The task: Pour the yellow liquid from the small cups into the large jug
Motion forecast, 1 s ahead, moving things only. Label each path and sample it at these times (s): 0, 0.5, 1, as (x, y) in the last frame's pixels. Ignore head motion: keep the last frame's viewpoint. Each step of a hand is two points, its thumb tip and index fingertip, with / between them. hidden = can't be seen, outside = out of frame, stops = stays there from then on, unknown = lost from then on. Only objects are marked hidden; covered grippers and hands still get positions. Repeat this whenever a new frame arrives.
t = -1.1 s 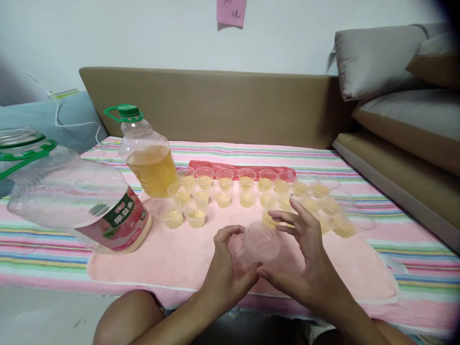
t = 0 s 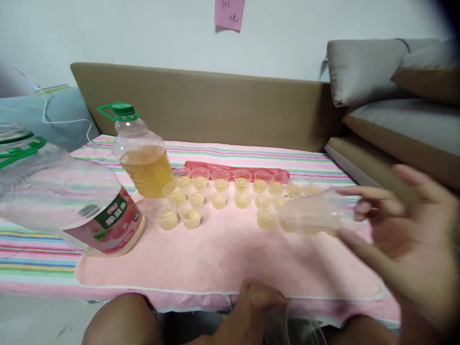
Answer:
clear plastic cup: (316, 213) (251, 237) (251, 236)
left hand: outside/(285, 309) outside outside/(305, 344)
right hand: (286, 241)/(313, 183) (251, 245)/(255, 202) (252, 244)/(255, 202)

